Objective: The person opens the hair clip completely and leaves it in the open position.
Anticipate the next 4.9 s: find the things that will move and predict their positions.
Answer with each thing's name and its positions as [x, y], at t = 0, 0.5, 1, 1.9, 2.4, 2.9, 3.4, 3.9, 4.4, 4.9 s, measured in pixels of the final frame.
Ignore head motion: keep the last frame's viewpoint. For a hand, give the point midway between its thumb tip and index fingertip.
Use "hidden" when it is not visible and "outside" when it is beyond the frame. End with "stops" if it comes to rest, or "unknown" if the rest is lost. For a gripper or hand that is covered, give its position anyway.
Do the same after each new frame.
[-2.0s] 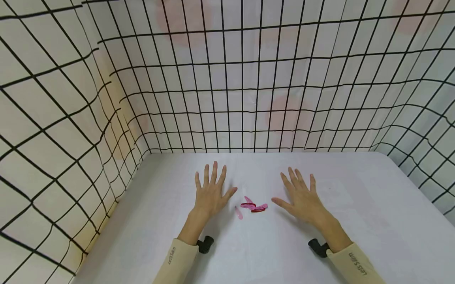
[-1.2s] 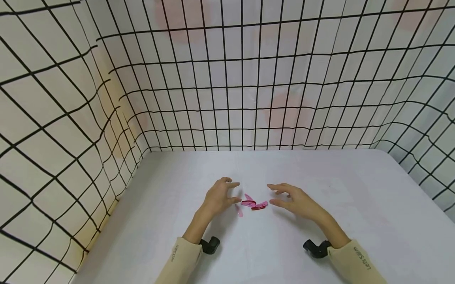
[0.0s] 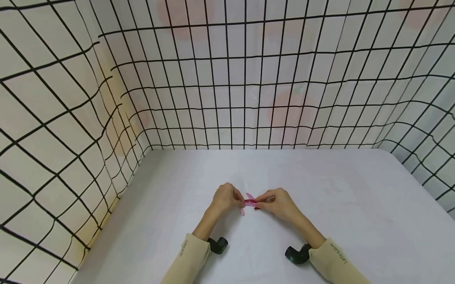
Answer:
bright pink hair clip: [250, 204] [251, 201] [254, 194] [255, 195] [258, 192] [255, 190] [257, 188] [258, 184] stops
left hand: [247, 203] [247, 199] [250, 194] [252, 195] [254, 191] [252, 190] [253, 189] stops
right hand: [259, 203] [260, 201] [263, 196] [265, 197] [266, 194] [264, 191] [265, 190] [267, 185] stops

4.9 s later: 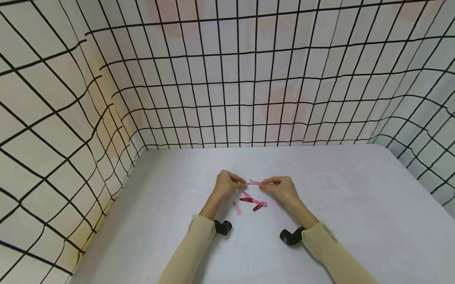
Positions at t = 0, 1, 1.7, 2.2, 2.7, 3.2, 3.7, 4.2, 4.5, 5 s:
bright pink hair clip: [260, 203] [259, 202] [257, 198] [256, 193] [255, 191] [254, 190] [254, 189] stops
left hand: [249, 184] [252, 200] [252, 195] [253, 191] [252, 190] [252, 190] stops
right hand: [264, 185] [266, 204] [264, 199] [264, 194] [263, 194] [262, 193] [262, 189] stops

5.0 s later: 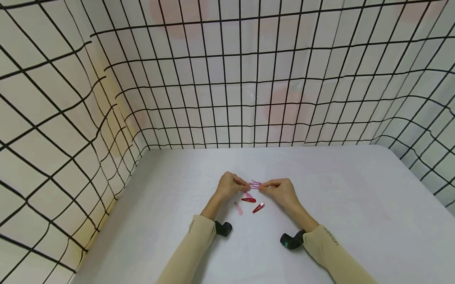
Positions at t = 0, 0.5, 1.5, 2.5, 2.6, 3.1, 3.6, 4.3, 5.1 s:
red hair clip: [258, 207] [258, 207] [258, 206] [254, 205] [254, 205] [254, 205] [254, 202] [255, 197] [255, 194]
left hand: [252, 187] [244, 189] [252, 207] [251, 202] [250, 202] [251, 200] [252, 198] [252, 195] [252, 193]
right hand: [264, 187] [265, 188] [264, 206] [260, 207] [260, 208] [260, 209] [261, 206] [261, 198] [262, 197]

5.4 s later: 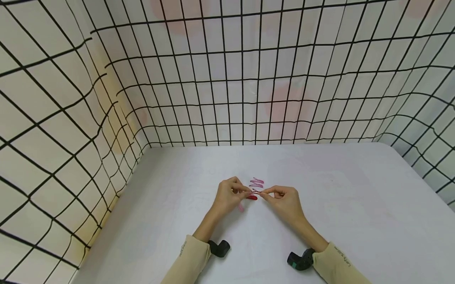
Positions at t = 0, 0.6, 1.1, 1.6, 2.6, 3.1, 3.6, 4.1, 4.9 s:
left hand: [254, 192] [252, 189] [251, 187] [251, 189] [247, 195] [246, 198] [246, 199] [250, 198] [251, 192]

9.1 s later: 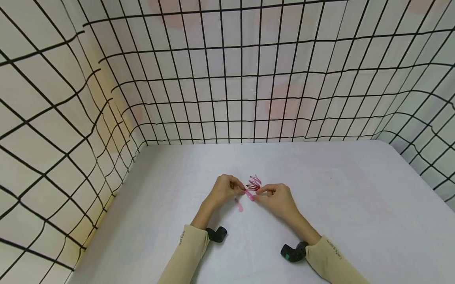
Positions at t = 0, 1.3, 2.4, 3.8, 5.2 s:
left hand: [247, 191] [246, 192] [250, 192] [249, 197] [239, 203]

